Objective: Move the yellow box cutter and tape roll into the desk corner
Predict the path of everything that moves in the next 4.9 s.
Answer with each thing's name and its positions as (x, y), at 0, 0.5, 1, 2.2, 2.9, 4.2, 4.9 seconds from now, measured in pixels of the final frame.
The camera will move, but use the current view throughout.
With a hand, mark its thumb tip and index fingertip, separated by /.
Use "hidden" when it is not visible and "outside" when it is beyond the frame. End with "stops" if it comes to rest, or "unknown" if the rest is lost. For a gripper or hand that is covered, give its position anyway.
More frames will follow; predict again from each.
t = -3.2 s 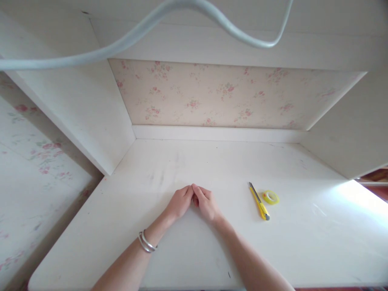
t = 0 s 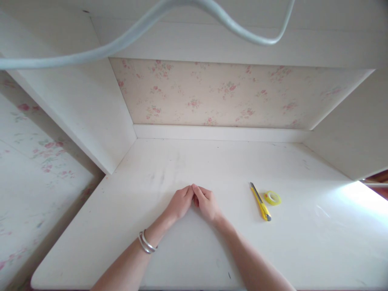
yellow box cutter: (261, 202) (261, 202) (261, 202) (261, 202) (261, 202) (195, 194) (154, 163)
yellow tape roll: (273, 197) (273, 197) (273, 197) (273, 197) (273, 197) (273, 197) (265, 196)
left hand: (194, 185)/(196, 200) (194, 185)/(196, 201) (194, 185)/(196, 201) (194, 185)/(196, 201) (194, 185)/(197, 201) (202, 201)/(199, 195) (153, 167)/(153, 164)
right hand: (194, 185)/(196, 202) (194, 185)/(196, 201) (195, 185)/(196, 201) (195, 185)/(196, 201) (194, 185)/(196, 202) (215, 204)/(209, 199) (265, 200)/(266, 192)

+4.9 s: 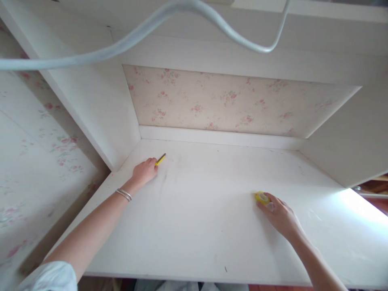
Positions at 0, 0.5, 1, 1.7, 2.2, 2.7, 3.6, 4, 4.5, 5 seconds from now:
yellow box cutter: (158, 162) (154, 161) (154, 161) (154, 161) (154, 161) (154, 161) (158, 160) (159, 154) (159, 149) (157, 151)
yellow tape roll: (261, 197) (193, 182) (178, 184) (186, 186) (165, 168) (151, 155) (160, 154) (158, 150) (159, 144) (159, 144)
yellow tape roll: (261, 200) (193, 184) (185, 183) (189, 184) (164, 174) (154, 170) (154, 169) (156, 163) (157, 157) (157, 157)
left hand: (157, 165)/(156, 163) (186, 193)/(188, 174) (180, 188)/(183, 176) (188, 190)/(192, 179) (165, 176)/(169, 173) (154, 156)/(150, 155) (155, 168)/(160, 155) (157, 161)/(160, 151) (158, 154)/(161, 145) (199, 188)/(203, 190)
right hand: (261, 202)/(263, 195) (196, 187)/(194, 178) (185, 186)/(181, 187) (190, 186)/(187, 187) (189, 184)/(183, 187) (189, 184)/(182, 189) (189, 184)/(183, 189) (189, 183)/(183, 189) (190, 183)/(183, 188) (186, 195)/(183, 193)

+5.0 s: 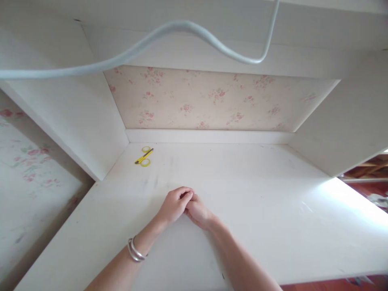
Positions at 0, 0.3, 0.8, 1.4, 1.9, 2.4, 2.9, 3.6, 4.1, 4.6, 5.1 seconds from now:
left hand: (191, 192)/(195, 194) (190, 198)/(192, 196) (188, 202)/(194, 197) stops
right hand: (177, 202)/(175, 200) (175, 215)/(172, 208) stops

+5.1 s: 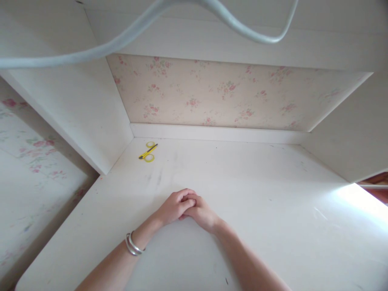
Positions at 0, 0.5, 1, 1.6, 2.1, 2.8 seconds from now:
right hand: (180, 212)/(176, 207) (180, 213)/(177, 208) (180, 212)/(175, 207) (181, 212)/(177, 207) (180, 212)/(176, 207) (187, 202)/(184, 201)

